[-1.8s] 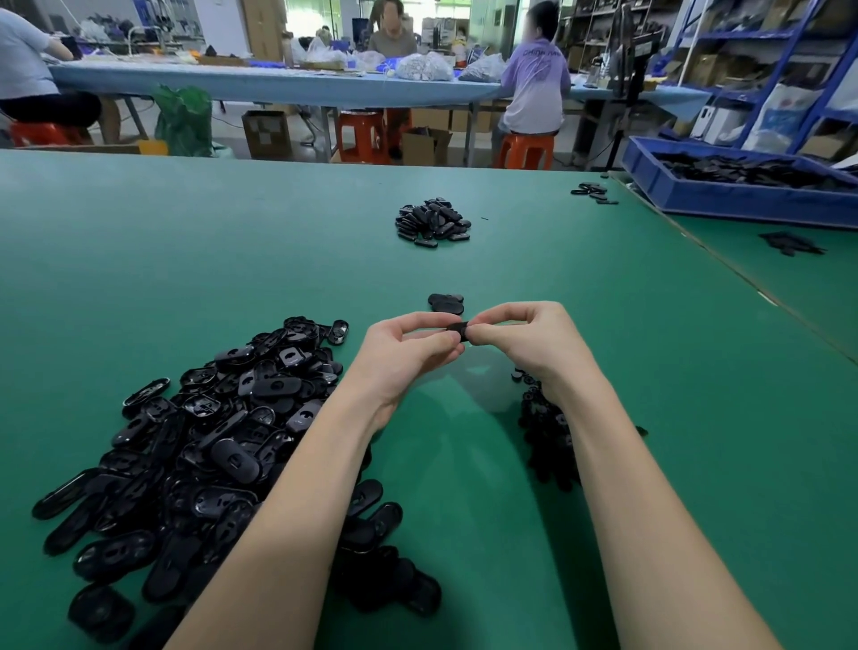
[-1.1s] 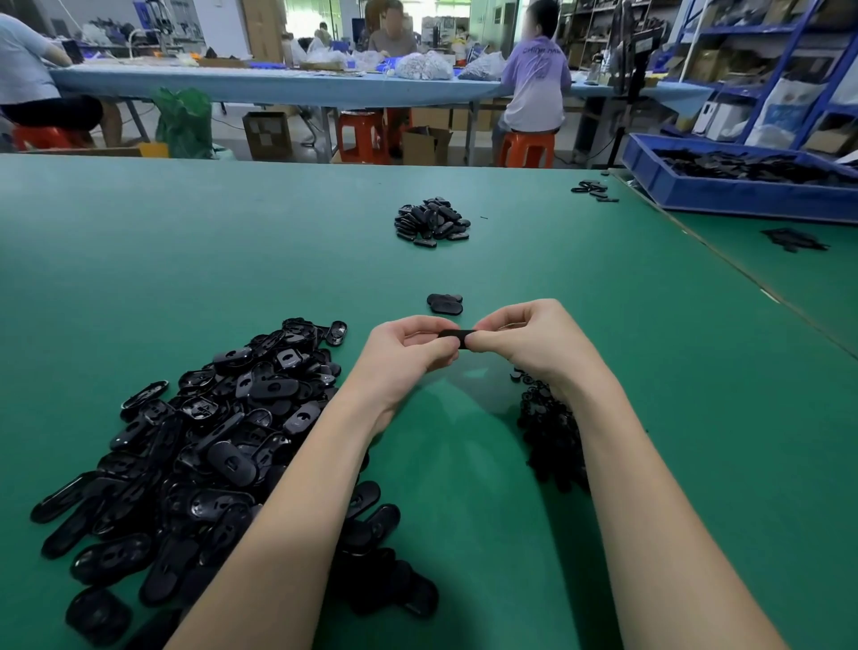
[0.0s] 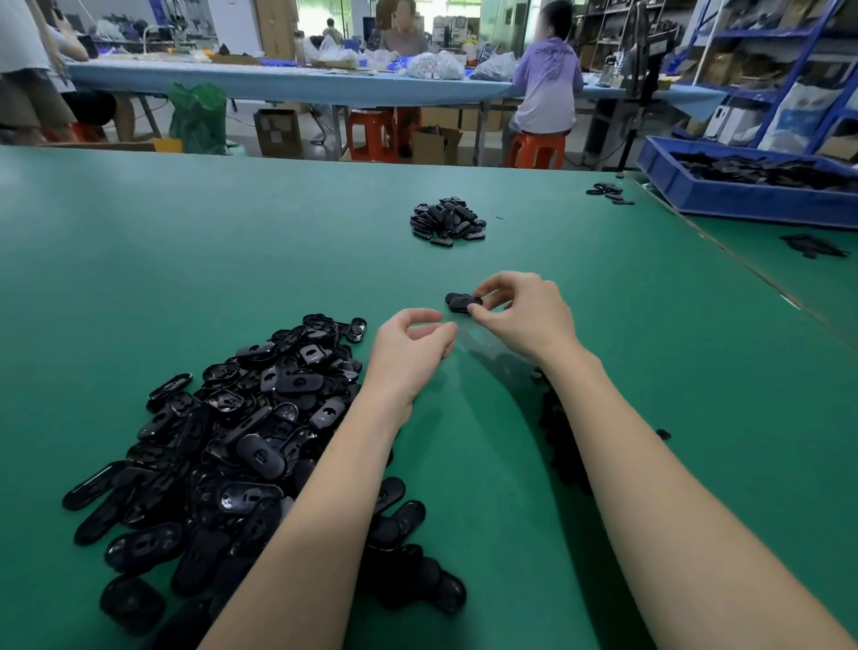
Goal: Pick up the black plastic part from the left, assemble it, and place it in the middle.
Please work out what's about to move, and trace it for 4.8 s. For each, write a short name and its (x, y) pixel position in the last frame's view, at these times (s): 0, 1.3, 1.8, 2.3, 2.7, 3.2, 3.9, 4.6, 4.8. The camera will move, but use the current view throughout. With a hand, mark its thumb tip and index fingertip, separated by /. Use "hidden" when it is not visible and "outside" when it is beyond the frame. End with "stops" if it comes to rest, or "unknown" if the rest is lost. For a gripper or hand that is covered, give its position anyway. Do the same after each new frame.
black oval plastic part: (355, 330) (401, 313) (497, 343) (477, 347) (477, 331) (479, 334) (485, 333) (477, 338) (480, 340)
small black round button: hidden hidden hidden (528, 365) (489, 338) (484, 331) hidden hidden hidden
left hand: (453, 329)/(445, 320) (449, 352)/(436, 341) (480, 344)/(484, 339) (463, 351)/(473, 331) (473, 351)/(472, 324) (472, 331)/(467, 321) (478, 324)/(477, 316) (480, 347)/(476, 329) (477, 351)/(481, 335)
right hand: (468, 305)/(476, 300) (408, 307)/(414, 305) (508, 346)/(508, 332) (533, 366)/(532, 365) (491, 343)/(492, 340) (492, 335)/(488, 331) (485, 330)/(496, 326) (480, 336)/(495, 340) (487, 342)/(495, 342)

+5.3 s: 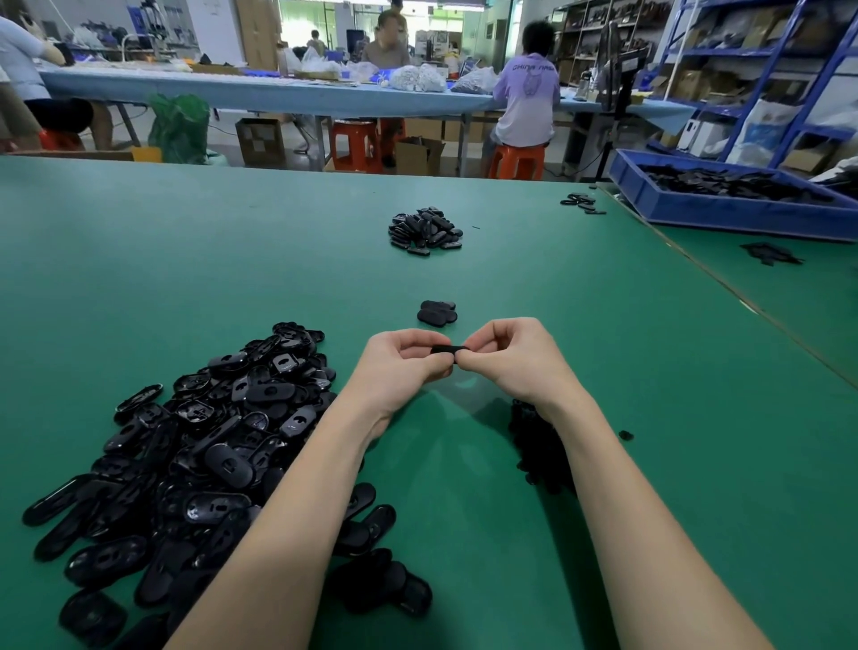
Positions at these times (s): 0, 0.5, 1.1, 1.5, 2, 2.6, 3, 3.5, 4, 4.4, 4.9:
black oval plastic part: (448, 350) (442, 343) (430, 315) stops
black oval plastic part: hidden hidden hidden hidden hidden hidden (401, 332) (441, 346) (447, 350) (443, 347) (437, 344)
small black round button: hidden hidden hidden hidden hidden hidden hidden hidden hidden (482, 344) (432, 384)
left hand: (449, 365)/(448, 349) (443, 353)/(439, 335) (439, 342)/(439, 342) (418, 337)/(418, 339) (344, 355)/(318, 339) (336, 341)/(344, 327) (392, 331)/(402, 320) (430, 354)/(435, 336) (438, 363)/(442, 343) (437, 364)/(438, 341) (435, 354)/(433, 336)
right hand: (457, 354)/(468, 355) (449, 352)/(452, 336) (448, 305)/(455, 298) (441, 357)/(441, 359) (418, 369)/(418, 375) (413, 370)/(413, 376) (427, 344)/(423, 341) (493, 338)/(485, 341) (511, 369)/(505, 368) (487, 344)/(486, 341) (482, 367)/(471, 368)

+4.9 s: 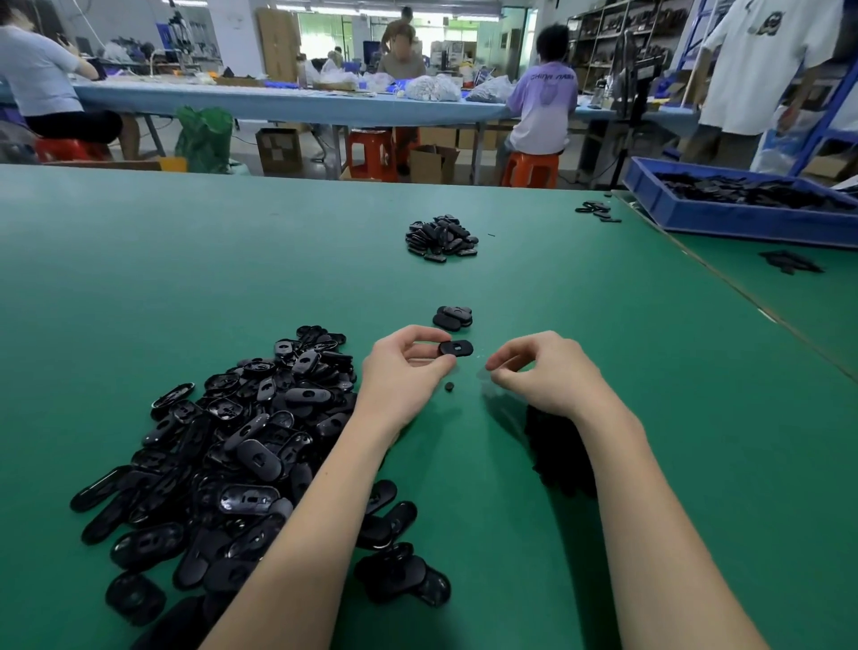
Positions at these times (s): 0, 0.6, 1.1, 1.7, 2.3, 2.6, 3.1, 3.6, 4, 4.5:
black oval plastic part: (454, 348) (440, 343) (451, 347) (448, 352) (446, 353) (439, 348) (449, 321) stops
small black round button: (449, 387) (455, 356) hidden hidden hidden hidden hidden hidden hidden hidden
left hand: (453, 358)/(451, 341) (436, 355)/(436, 335) (449, 357)/(451, 337) (444, 364)/(450, 346) (445, 363)/(444, 351) (438, 356)/(436, 344) (410, 344)/(416, 325) (396, 333)/(402, 328) (358, 359)/(352, 344) (365, 351)/(377, 348)
right hand: (498, 372)/(487, 372) (459, 353)/(457, 355) (463, 346)/(465, 346) (451, 353)/(465, 354) (454, 361)/(464, 361) (446, 357)/(455, 343) (458, 317)/(463, 311) (457, 355)/(455, 356) (435, 373)/(434, 378) (429, 374)/(430, 380)

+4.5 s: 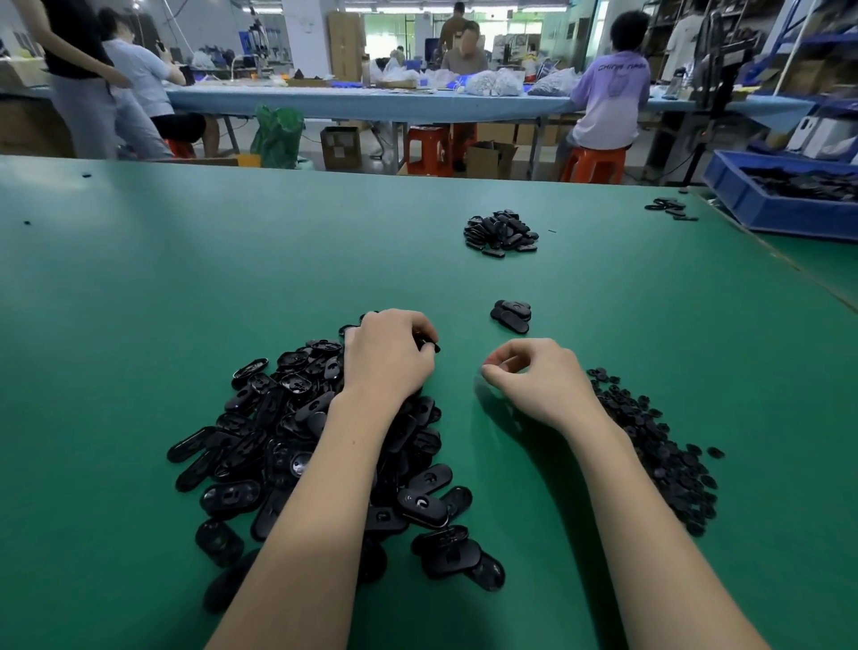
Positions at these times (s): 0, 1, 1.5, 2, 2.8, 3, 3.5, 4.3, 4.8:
black oval plastic part: (426, 343) (499, 333) (520, 355) (515, 355) (505, 337) (508, 337) (515, 339) (503, 342) (504, 346)
small black round button: hidden hidden hidden (588, 374) (513, 345) (516, 339) hidden hidden hidden
left hand: (426, 339)/(437, 336) (501, 342)/(519, 330) (518, 360)/(524, 338) (512, 363)/(523, 347) (503, 336)/(507, 322) (496, 325)/(504, 322) (507, 334)/(510, 330) (502, 353)/(502, 340) (501, 359)/(499, 346)
right hand: (487, 366)/(488, 371) (510, 339)/(509, 335) (617, 360)/(605, 358) (603, 372)/(596, 374) (522, 354)/(518, 345) (518, 339)/(524, 338) (520, 339)/(528, 339) (507, 346)/(518, 346) (510, 355)/(515, 355)

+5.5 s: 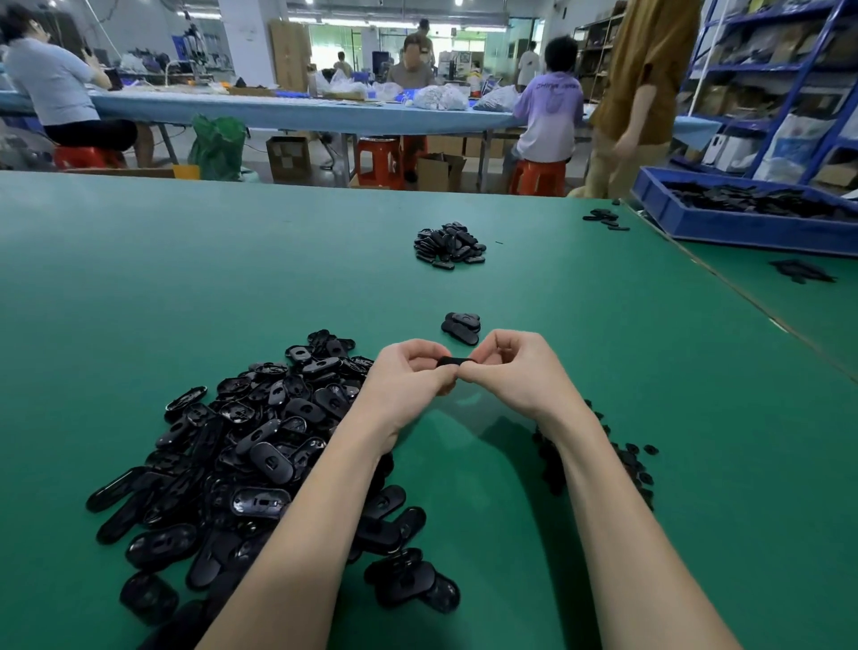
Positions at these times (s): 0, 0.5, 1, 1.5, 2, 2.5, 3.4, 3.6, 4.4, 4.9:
black oval plastic part: (454, 362) (470, 336) stops
black oval plastic part: hidden hidden hidden (377, 367) (423, 346) (468, 383) (465, 382) (465, 382) (474, 362) (475, 366)
left hand: (454, 372)/(449, 361) (443, 347)/(440, 342) (442, 361)/(434, 353) (383, 371)/(370, 354) (424, 346)/(421, 349) (465, 388)/(470, 370) (458, 390)/(462, 370) (457, 391)/(463, 371) (471, 383)/(473, 360) (467, 374)/(474, 358)
right hand: (458, 368)/(473, 367) (474, 341)/(475, 327) (464, 366)/(467, 353) (453, 377)/(450, 373) (464, 368)/(458, 372) (552, 382)/(536, 378) (544, 393)/(536, 386) (545, 393)/(535, 389) (492, 365)/(489, 362) (488, 358)/(487, 358)

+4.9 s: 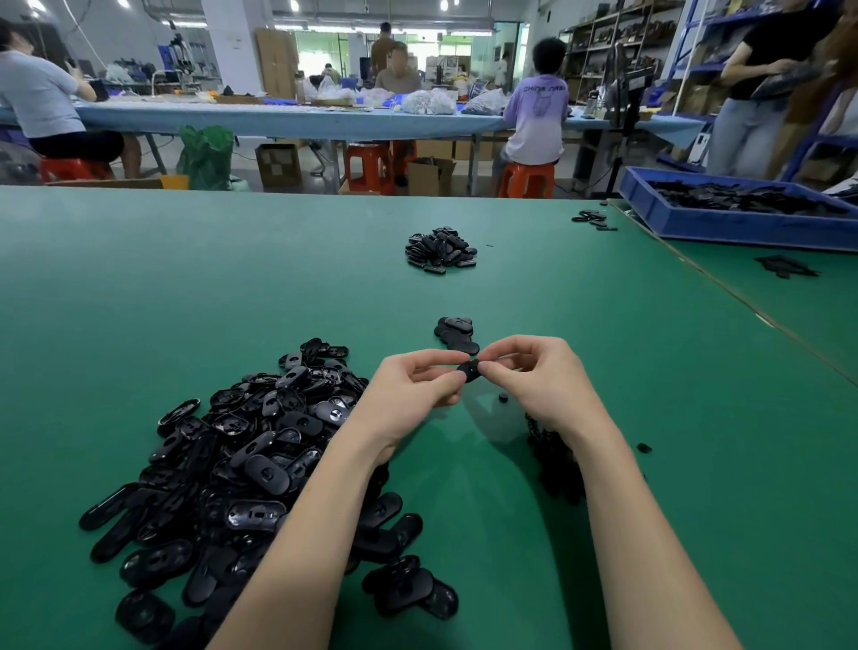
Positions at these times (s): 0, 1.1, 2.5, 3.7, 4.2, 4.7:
black oval plastic part: hidden hidden hidden (360, 382) (374, 387) (394, 359)
left hand: (460, 379)/(466, 363) (450, 380)/(463, 368) (444, 372)/(443, 361) unknown
right hand: (481, 362)/(479, 362) (460, 371)/(472, 375) (468, 376)/(474, 364) (356, 372)/(346, 376) (373, 382)/(375, 371) (396, 352)/(398, 348)

